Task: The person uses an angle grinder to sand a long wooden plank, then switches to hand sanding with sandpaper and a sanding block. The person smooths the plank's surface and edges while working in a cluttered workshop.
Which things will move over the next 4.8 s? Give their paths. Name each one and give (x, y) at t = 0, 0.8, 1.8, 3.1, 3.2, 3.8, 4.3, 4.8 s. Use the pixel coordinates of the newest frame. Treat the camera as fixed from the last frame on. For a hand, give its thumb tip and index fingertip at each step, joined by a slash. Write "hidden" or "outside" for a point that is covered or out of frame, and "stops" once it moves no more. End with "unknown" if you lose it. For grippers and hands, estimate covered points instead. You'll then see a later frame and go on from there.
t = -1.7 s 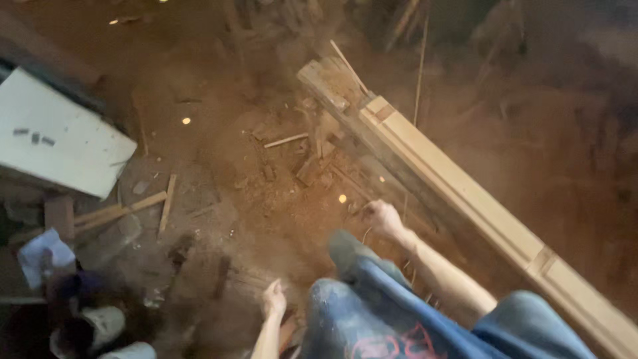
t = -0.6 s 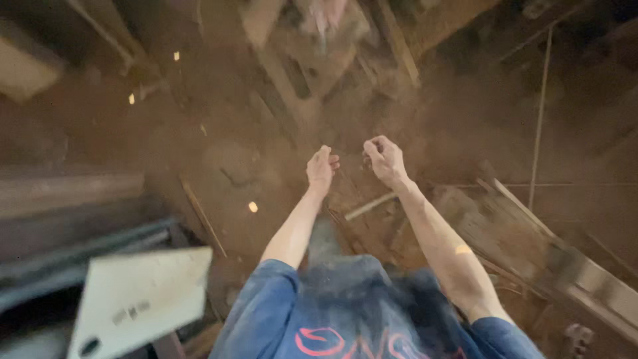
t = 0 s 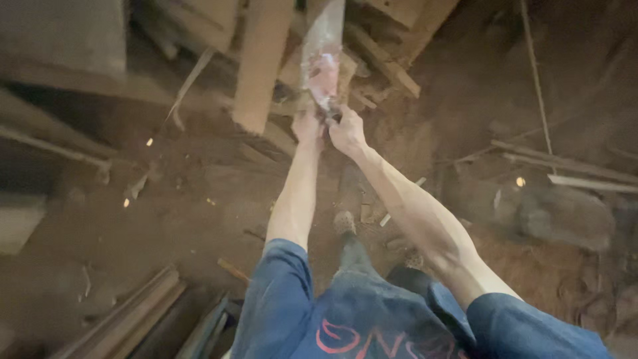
short wooden board with pink filler: (324, 52) (449, 185) (624, 244) outside outside (633, 215) (613, 204) outside
putty knife with pink-coated blade: (329, 106) (457, 270) (573, 293) (633, 255) (627, 271) (597, 263) outside outside
left hand: (310, 100)/(314, 104) (390, 217)/(390, 194) (503, 251)/(512, 229) (568, 236)/(574, 210) (560, 234)/(567, 208) (534, 201)/(540, 194) (511, 194)/(512, 196) (539, 199)/(539, 196)
right hand: (326, 117)/(333, 102) (438, 265)/(435, 263) (542, 299)/(542, 284) (589, 254)/(608, 244) (587, 265)/(605, 256) (579, 253)/(557, 254) (618, 276)/outside (600, 266)/(603, 256)

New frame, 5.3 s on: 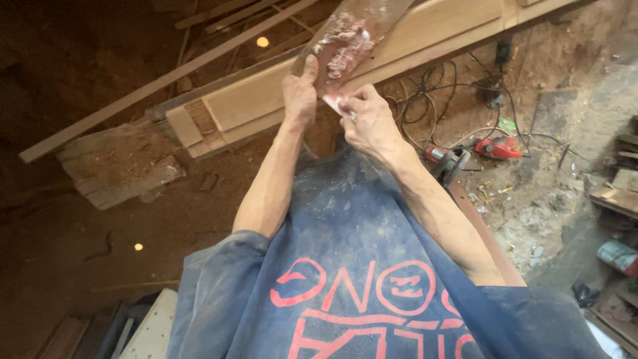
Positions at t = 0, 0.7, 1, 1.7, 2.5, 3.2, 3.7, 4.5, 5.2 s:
short wooden board with pink filler: (355, 28) (351, 18) (339, 22) (357, 31) (355, 26) (361, 0) (362, 14) (353, 9) (343, 21)
putty knife with pink-coated blade: (345, 110) (453, 69) (454, 38) (448, 67) (406, 78) (506, 14) (457, 33) (459, 39) (370, 81)
left hand: (313, 57)/(321, 55) (310, 51)/(314, 38) (301, 58)/(305, 47) (320, 65)/(323, 55) (322, 62)/(325, 54) (324, 52)/(323, 44) (327, 57)/(327, 49) (316, 57)/(318, 48) (311, 60)/(317, 52)
right hand: (349, 118)/(343, 103) (464, 65)/(461, 52) (451, 22)/(453, 36) (451, 73)/(450, 59) (413, 81)/(402, 73) (499, 13)/(491, 10) (455, 11)/(453, 31) (455, 26)/(449, 39) (369, 71)/(368, 69)

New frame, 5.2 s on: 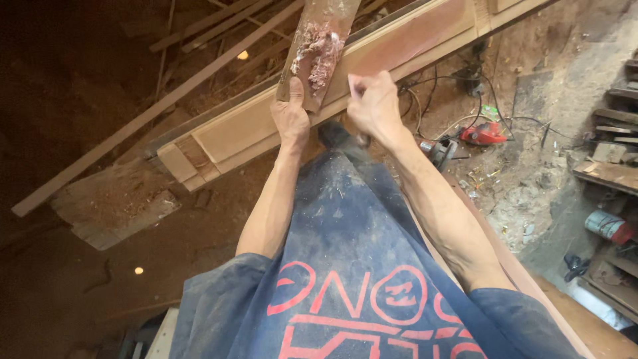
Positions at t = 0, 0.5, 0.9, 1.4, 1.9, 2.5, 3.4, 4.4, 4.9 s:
short wooden board with pink filler: (323, 38) (320, 42) (318, 47) (321, 33) (308, 41) (284, 74) (262, 88) (249, 113) (212, 135)
putty knife with pink-coated blade: (357, 96) (375, 101) (348, 104) (446, 44) (431, 44) (379, 100) (348, 126) (338, 131) (263, 172)
left hand: (296, 81)/(300, 70) (296, 80)/(298, 71) (295, 83)/(297, 72) (295, 79)/(293, 68) (281, 85)/(278, 73) (249, 109)/(249, 92) (226, 137)/(227, 118) (222, 152)/(227, 132) (187, 170)/(197, 151)
right hand: (356, 86)/(354, 84) (372, 95)/(370, 81) (350, 95)/(345, 98) (439, 58)/(439, 36) (429, 28)/(429, 40) (377, 110)/(372, 96) (350, 121)/(348, 121) (333, 116)/(337, 118) (269, 185)/(256, 173)

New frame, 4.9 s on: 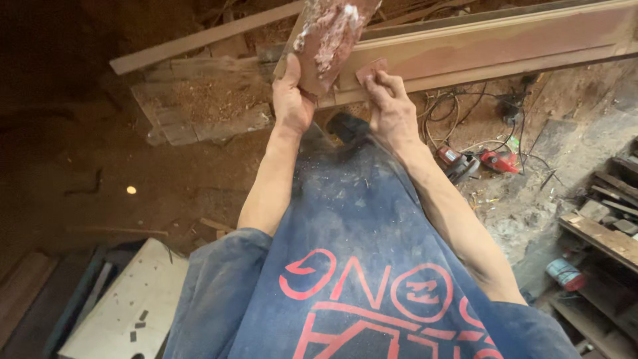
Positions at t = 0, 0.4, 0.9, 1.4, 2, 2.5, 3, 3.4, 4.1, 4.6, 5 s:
short wooden board with pink filler: (332, 24) (292, 36) (288, 21) outside outside (201, 25) (195, 25) (215, 18) outside outside outside
putty knife with pink-coated blade: (376, 85) (345, 83) (319, 93) (450, 61) (559, 26) (318, 69) (286, 54) (288, 55) (593, 72) (529, 62) (528, 56)
left hand: (288, 55)/(301, 40) (256, 56)/(271, 37) (247, 48)/(264, 31) (278, 33)/(290, 16) (302, 55)/(308, 30) (182, 87)/(189, 58) (165, 80)/(179, 56) (176, 75)/(193, 51) (402, 17)/(418, 3) (422, 13)/outside (411, 13)/outside
right hand: (373, 103)/(368, 83) (343, 87)/(341, 65) (318, 100)/(309, 85) (432, 76)/(422, 64) (551, 31)/(555, 11) (316, 78)/(312, 58) (283, 64)/(279, 43) (304, 77)/(285, 61) (576, 80)/(591, 60) (530, 59)/(541, 44) (528, 56)/(527, 47)

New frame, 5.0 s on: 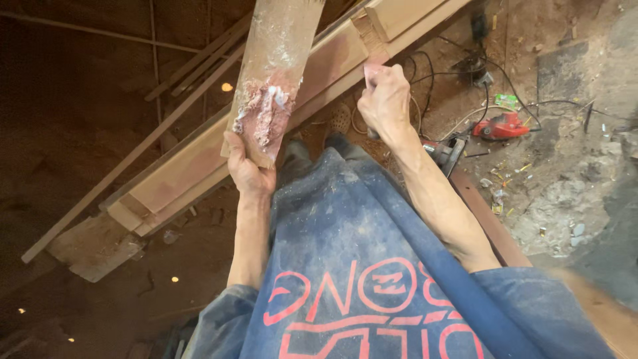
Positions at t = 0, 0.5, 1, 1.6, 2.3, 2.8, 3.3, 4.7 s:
short wooden board with pink filler: (274, 75) (280, 69) (285, 72) (292, 69) (291, 70) (290, 67) (314, 52) outside
putty knife with pink-coated blade: (373, 88) (375, 80) (375, 88) (393, 75) (434, 66) (416, 58) (398, 74) outside
left hand: (225, 132)/(243, 108) (227, 124)/(247, 102) (231, 122)/(252, 101) (234, 123)/(256, 103) (235, 120)/(257, 99) (247, 130)/(263, 103) (275, 115)/(286, 92) outside
right hand: (372, 88)/(367, 81) (375, 82)/(369, 72) (377, 90)/(368, 78) (390, 94)/(386, 77) (426, 78)/(421, 57) (410, 65)/(401, 52) (398, 93)/(386, 73) outside

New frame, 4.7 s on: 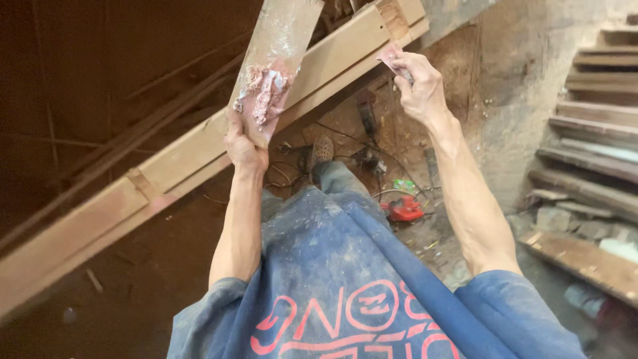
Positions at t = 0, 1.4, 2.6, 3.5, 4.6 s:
short wooden board with pink filler: (275, 62) (296, 71) (304, 63) (306, 66) (328, 67)
putty knife with pink-coated blade: (398, 66) (420, 48) (408, 26) (436, 51) (415, 50)
left hand: (229, 112)/(244, 96) (261, 120)/(270, 106) (265, 109)/(274, 99) (266, 108)/(277, 97) (285, 112)/(291, 105)
right hand: (399, 79)/(395, 62) (423, 57)/(410, 52) (421, 37)/(402, 25) (439, 62)/(436, 56) (411, 40)/(406, 40)

